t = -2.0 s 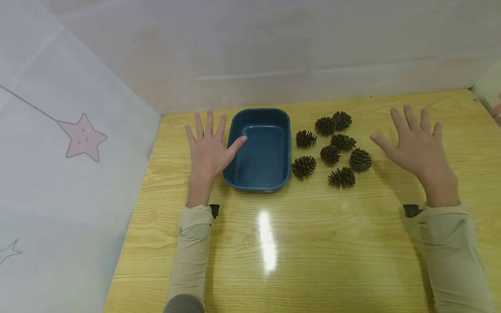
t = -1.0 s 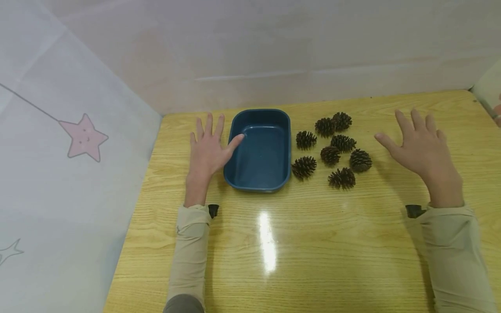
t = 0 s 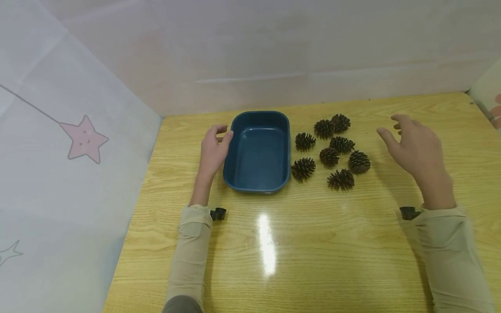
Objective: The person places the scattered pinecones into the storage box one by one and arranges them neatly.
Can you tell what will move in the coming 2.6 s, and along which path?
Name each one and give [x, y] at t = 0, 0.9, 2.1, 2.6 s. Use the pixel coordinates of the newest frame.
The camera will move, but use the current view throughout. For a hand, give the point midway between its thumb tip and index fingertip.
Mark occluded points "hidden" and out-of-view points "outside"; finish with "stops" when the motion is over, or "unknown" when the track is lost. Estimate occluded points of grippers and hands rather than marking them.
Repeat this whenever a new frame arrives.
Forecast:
left hand: [223, 129] [222, 141] stops
right hand: [379, 122] [347, 128] [312, 150] [305, 154]

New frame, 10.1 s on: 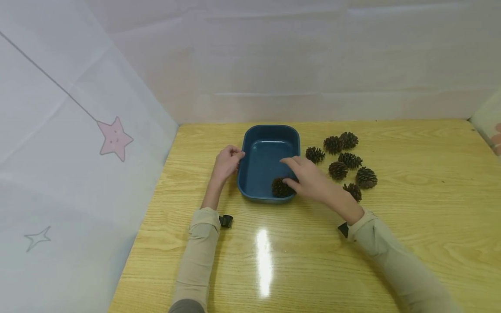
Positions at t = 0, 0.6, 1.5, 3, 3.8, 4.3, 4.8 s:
brown pinecone: [337, 170] [337, 170] [337, 170] [327, 177] stops
right hand: [275, 172] [310, 156] [326, 160] [318, 169] [313, 175] stops

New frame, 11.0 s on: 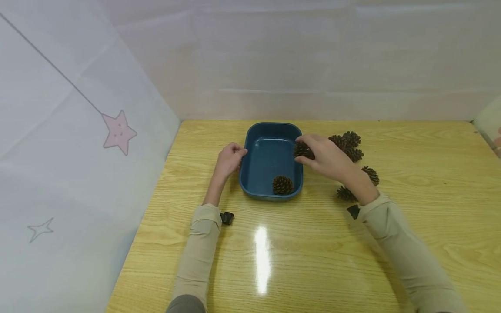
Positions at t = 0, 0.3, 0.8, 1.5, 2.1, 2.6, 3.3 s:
brown pinecone: [304, 152] [299, 153] [294, 157] [289, 161] [288, 166] [288, 170] [288, 172]
right hand: [290, 151] [287, 153] [283, 158] [279, 162] [278, 165] [278, 166] [304, 150]

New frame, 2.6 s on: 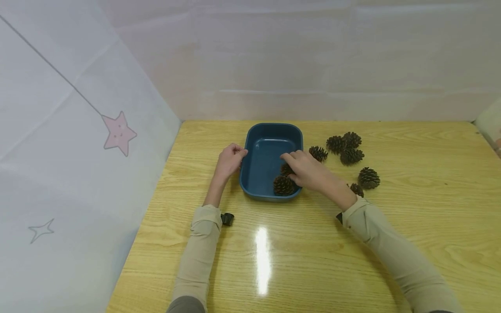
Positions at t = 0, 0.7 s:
right hand: [279, 167] [305, 151]

